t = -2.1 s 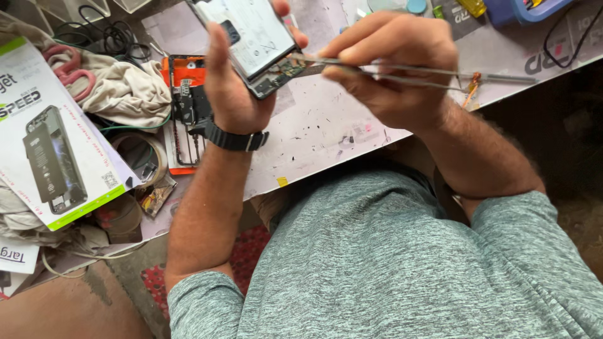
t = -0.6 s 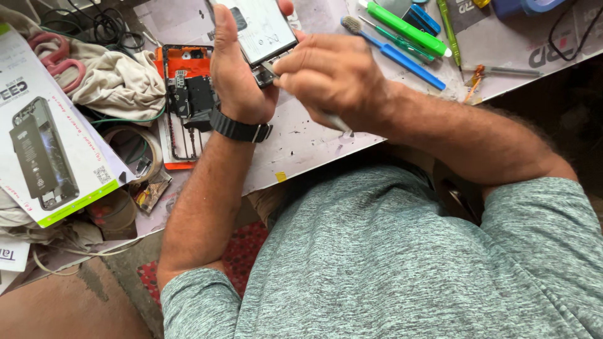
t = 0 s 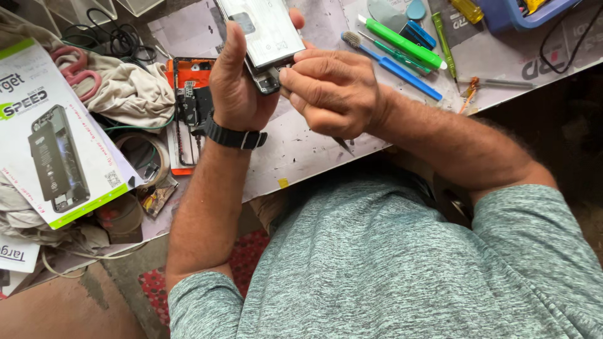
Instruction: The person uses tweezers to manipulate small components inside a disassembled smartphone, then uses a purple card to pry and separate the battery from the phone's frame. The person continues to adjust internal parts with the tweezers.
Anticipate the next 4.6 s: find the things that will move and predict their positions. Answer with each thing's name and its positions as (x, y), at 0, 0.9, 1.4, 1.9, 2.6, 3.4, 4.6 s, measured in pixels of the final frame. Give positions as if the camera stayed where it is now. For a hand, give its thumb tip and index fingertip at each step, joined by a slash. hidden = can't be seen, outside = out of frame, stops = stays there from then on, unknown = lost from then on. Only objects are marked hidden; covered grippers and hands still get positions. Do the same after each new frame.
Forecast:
opened smartphone with silver battery: (262, 30) (245, 27) (245, 26) (245, 25) (248, 24) (230, 32) (248, 51)
metal tweezers: (318, 115) (321, 103) (322, 87) (325, 68) (318, 51) (319, 88) (316, 114)
left hand: (227, 31)/(278, 16) (246, 64)/outside (243, 55)/outside (238, 49)/outside (220, 37)/(262, 1) (198, 20)/(256, 9) (185, 25)/(253, 8)
right hand: (282, 93)/(310, 100) (279, 76)/(294, 78) (278, 65)/(291, 64) (269, 60)/(295, 59) (268, 51)/(290, 47) (271, 79)/(276, 74) (299, 107)/(297, 117)

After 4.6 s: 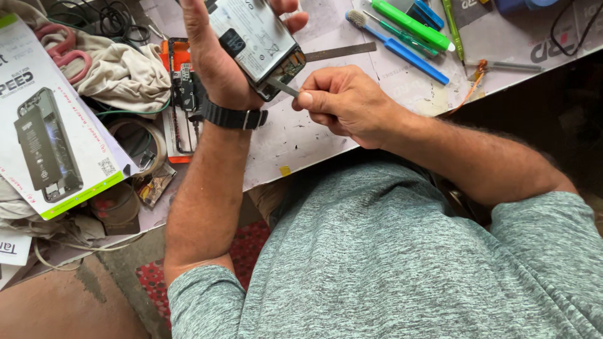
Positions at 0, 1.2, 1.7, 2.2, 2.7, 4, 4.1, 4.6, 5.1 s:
opened smartphone with silver battery: (247, 36) (267, 20) (309, 62) (306, 66) (310, 67) (310, 68) (310, 65) (302, 66) (304, 55)
metal tweezers: (318, 104) (344, 98) (344, 97) (339, 96) (341, 97) hidden hidden hidden (337, 82)
left hand: (178, 6)/outside outside (308, 100)/(324, 23) (314, 106)/(314, 42) (319, 101)/(315, 40) (320, 102)/(297, 39) (320, 102)/(298, 37) (315, 100)/(295, 28) (323, 89)/(295, 26)
right hand: (301, 96)/(298, 107) (324, 91)/(324, 97) (343, 103)/(346, 105) (348, 99)/(353, 102) (355, 95)/(356, 101) (360, 103)/(355, 111) (362, 101)/(357, 109) (358, 92)/(354, 102) (369, 84)/(367, 96)

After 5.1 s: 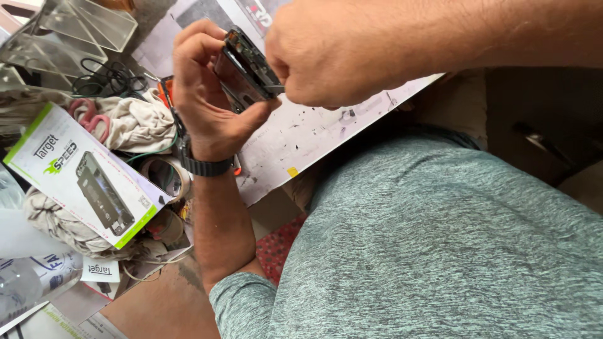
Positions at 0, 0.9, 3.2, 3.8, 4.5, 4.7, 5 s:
opened smartphone with silver battery: (245, 71) (255, 83) (249, 87) (241, 97) (243, 107) (243, 105) (239, 110)
metal tweezers: (282, 89) (305, 105) (335, 82) stops
left hand: (280, 94)/(223, 49) (285, 110)/(246, 79) (277, 115)/(241, 88) (276, 111)/(232, 91) (274, 111)/(226, 94) (276, 110)/(223, 88) (275, 113)/(198, 92)
right hand: (312, 82)/(320, 91) (301, 120)/(317, 118) unknown

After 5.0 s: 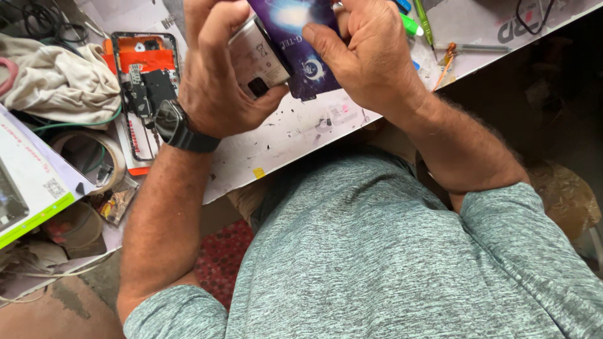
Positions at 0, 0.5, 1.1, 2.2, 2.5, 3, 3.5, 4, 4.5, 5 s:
opened smartphone with silver battery: (256, 58) (274, 64) (281, 58) (165, 28) (169, 27) (177, 29) (171, 38) (178, 51) (173, 48) (167, 48)
purple printed card: (300, 34) (306, 30) (320, 28) (267, 24) (268, 23) (258, 27) (260, 41) (265, 50) stops
left hand: (279, 79)/(238, 12) (287, 80)/(261, 31) (301, 89)/(261, 18) (40, 32)/outside (42, 22)/outside (59, 14)/outside (75, 37)/outside (80, 49)/(101, 12) (77, 45)/(94, 13) (70, 39)/(82, 2)
right hand: (308, 28)/(315, 12) (310, 38)/(322, 20) (310, 47)/(309, 3) (277, 27)/outside (280, 26)/(279, 24) (269, 13)/(273, 20) (264, 8)/(268, 42) (275, 55)/(273, 66) (268, 70)/(260, 75) (263, 70)/(254, 75)

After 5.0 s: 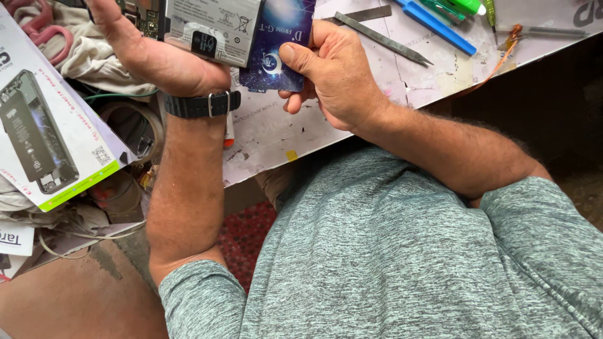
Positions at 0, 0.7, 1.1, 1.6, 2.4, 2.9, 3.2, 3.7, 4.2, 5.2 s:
opened smartphone with silver battery: (190, 21) (185, 12) (192, 15) (204, 15) (212, 21) (212, 24) (210, 24) (207, 24) (204, 26) (206, 31)
purple printed card: (285, 23) (281, 11) outside outside outside outside outside outside outside (276, 17)
left hand: (96, 8)/outside (79, 2)/outside outside outside outside outside outside outside outside outside
right hand: (284, 48)/(275, 52) (280, 50)/(273, 55) (289, 10)/(288, 9) outside/(298, 11) (290, 0)/(300, 22) outside/(298, 16) outside/(293, 17) outside/(292, 13) outside/(292, 18) outside/(283, 15)

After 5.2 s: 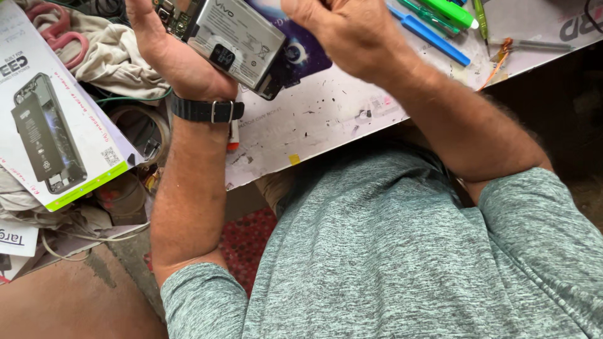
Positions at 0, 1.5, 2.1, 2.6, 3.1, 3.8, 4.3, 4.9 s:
left hand: (131, 4)/outside (134, 11)/outside (144, 5)/outside (142, 3)/outside (133, 33)/outside (141, 1)/outside (136, 8)/outside outside
right hand: (292, 1)/(293, 22) outside/(291, 9) (290, 16)/(285, 33) (291, 22)/(290, 27) (298, 22)/(285, 4) (289, 27)/(284, 17) (298, 9)/outside (289, 17)/(301, 1)

